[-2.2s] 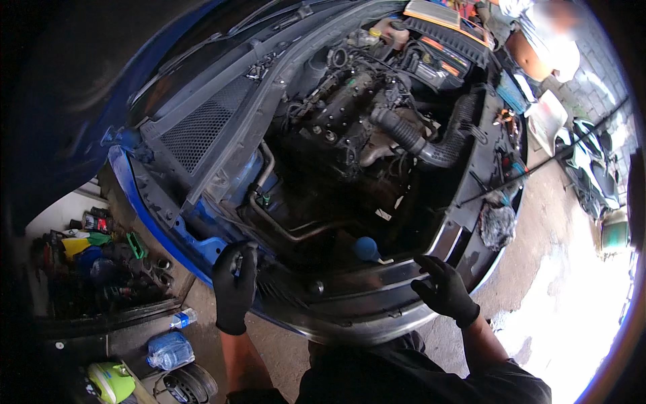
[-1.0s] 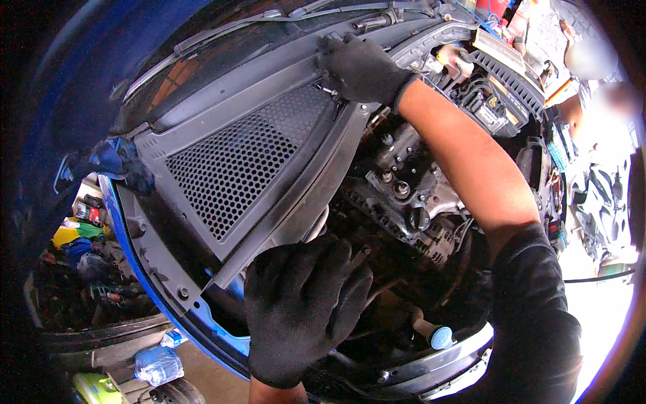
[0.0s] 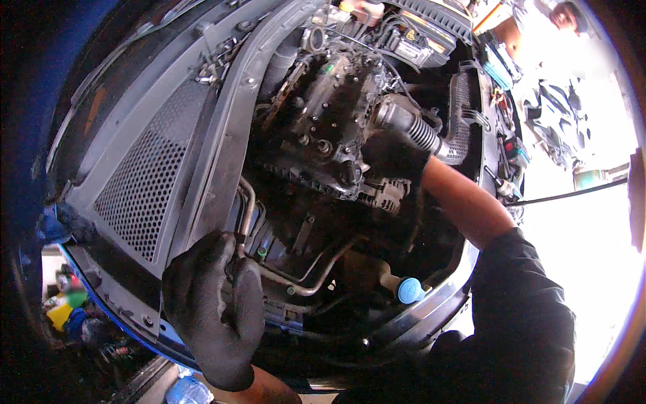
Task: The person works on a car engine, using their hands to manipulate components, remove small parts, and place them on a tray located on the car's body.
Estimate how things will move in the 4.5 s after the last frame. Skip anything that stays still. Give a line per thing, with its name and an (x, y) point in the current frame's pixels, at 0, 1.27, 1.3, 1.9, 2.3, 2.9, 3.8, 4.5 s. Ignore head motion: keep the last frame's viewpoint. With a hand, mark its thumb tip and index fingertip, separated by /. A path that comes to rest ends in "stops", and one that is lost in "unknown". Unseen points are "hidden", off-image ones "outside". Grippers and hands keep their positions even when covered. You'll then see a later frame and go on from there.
right hand: (368, 158)/(368, 151) (361, 173)/(355, 163) (362, 173)/(356, 164) (364, 175)/(363, 169) (361, 176)/(360, 171) (363, 177)/(361, 172) (366, 175)/(364, 171) (218, 55)/(232, 49)

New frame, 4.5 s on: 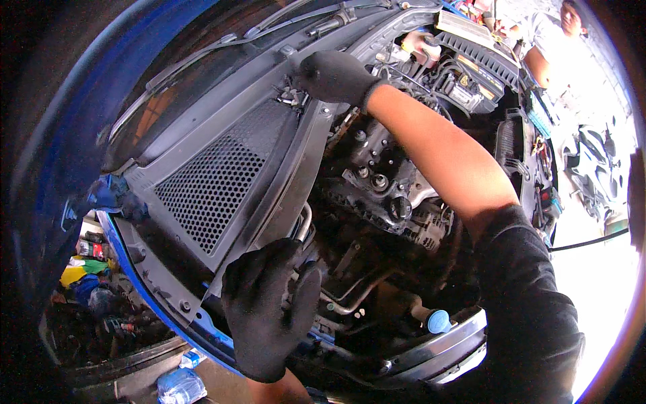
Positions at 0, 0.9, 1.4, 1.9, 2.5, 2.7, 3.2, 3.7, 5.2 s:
left hand: (310, 275)/(292, 252) (307, 278)/(288, 252) (307, 276)/(294, 251) (308, 276)/(294, 250) (307, 274)/(293, 250) (308, 274)/(293, 251) (305, 272)/(292, 252) (304, 273)/(291, 253) (294, 271)/(283, 253)
right hand: (297, 82)/(308, 78) (372, 128)/(361, 120) (408, 239)/(405, 233) (402, 229)/(397, 225) (407, 229)/(407, 223) (404, 230)/(401, 221) stops

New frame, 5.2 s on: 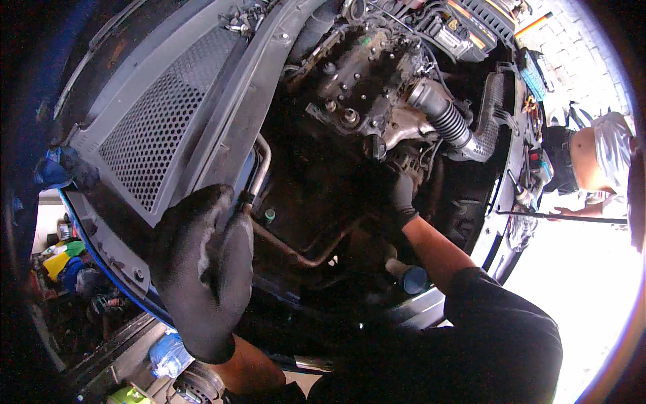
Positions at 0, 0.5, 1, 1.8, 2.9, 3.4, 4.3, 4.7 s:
left hand: (236, 225)/(220, 202) (241, 223)/(225, 201) (242, 226)/(225, 202) (235, 225)/(225, 200) (225, 220)/(220, 198) (255, 213)/(245, 190) (310, 109)/(300, 101) (317, 105)/(301, 100)
right hand: (378, 174)/(376, 163) (367, 175)/(371, 167) (377, 174)/(376, 165) (375, 173)/(377, 171) (365, 174)/(370, 171) (365, 176)/(369, 170) (376, 175)/(378, 175) (376, 180)/(377, 177)

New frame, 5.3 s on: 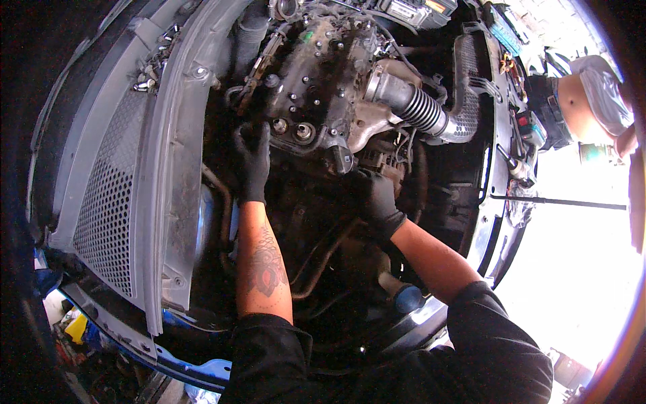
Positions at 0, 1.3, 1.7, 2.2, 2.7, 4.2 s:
left hand: (267, 126)/(250, 123) (268, 127)/(252, 125) (271, 129)/(253, 126) (268, 129)/(252, 125) (267, 127)/(246, 125) (101, 85)/(90, 98)
right hand: (352, 184)/(349, 176) (356, 183)/(353, 177) (352, 186)/(353, 180) (354, 180)/(352, 177) (354, 193)/(357, 192) (167, 80)/(172, 70)

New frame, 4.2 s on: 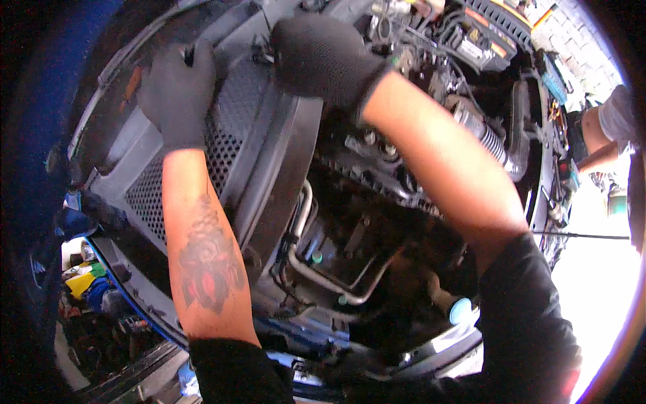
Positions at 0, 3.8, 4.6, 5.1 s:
right hand: (288, 65)/(292, 57) (353, 180)/(331, 164) (362, 127)/(352, 121) (243, 38)/(252, 33)

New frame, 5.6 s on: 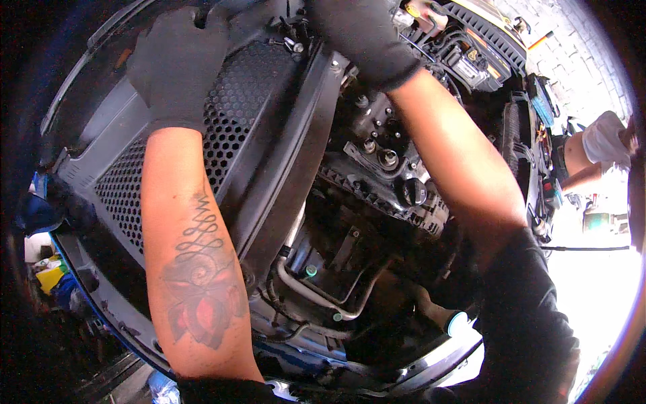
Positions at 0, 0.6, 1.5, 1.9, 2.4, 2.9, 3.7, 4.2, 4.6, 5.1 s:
left hand: (219, 13)/(185, 15) (210, 18)/(176, 14) (215, 14)/(179, 16) (215, 15)/(179, 15) (209, 17)/(176, 16) (211, 15)/(176, 15) (223, 13)/(195, 22) (255, 5)/(238, 8) stops
right hand: outside (308, 146)/(304, 142) (292, 136)/(288, 129) (292, 141)/(286, 133) (295, 144)/(295, 131) (299, 141)/(298, 132) (299, 138)/(300, 131) (294, 140)/(293, 132) (374, 50)/(375, 51) (298, 31)/(299, 18)

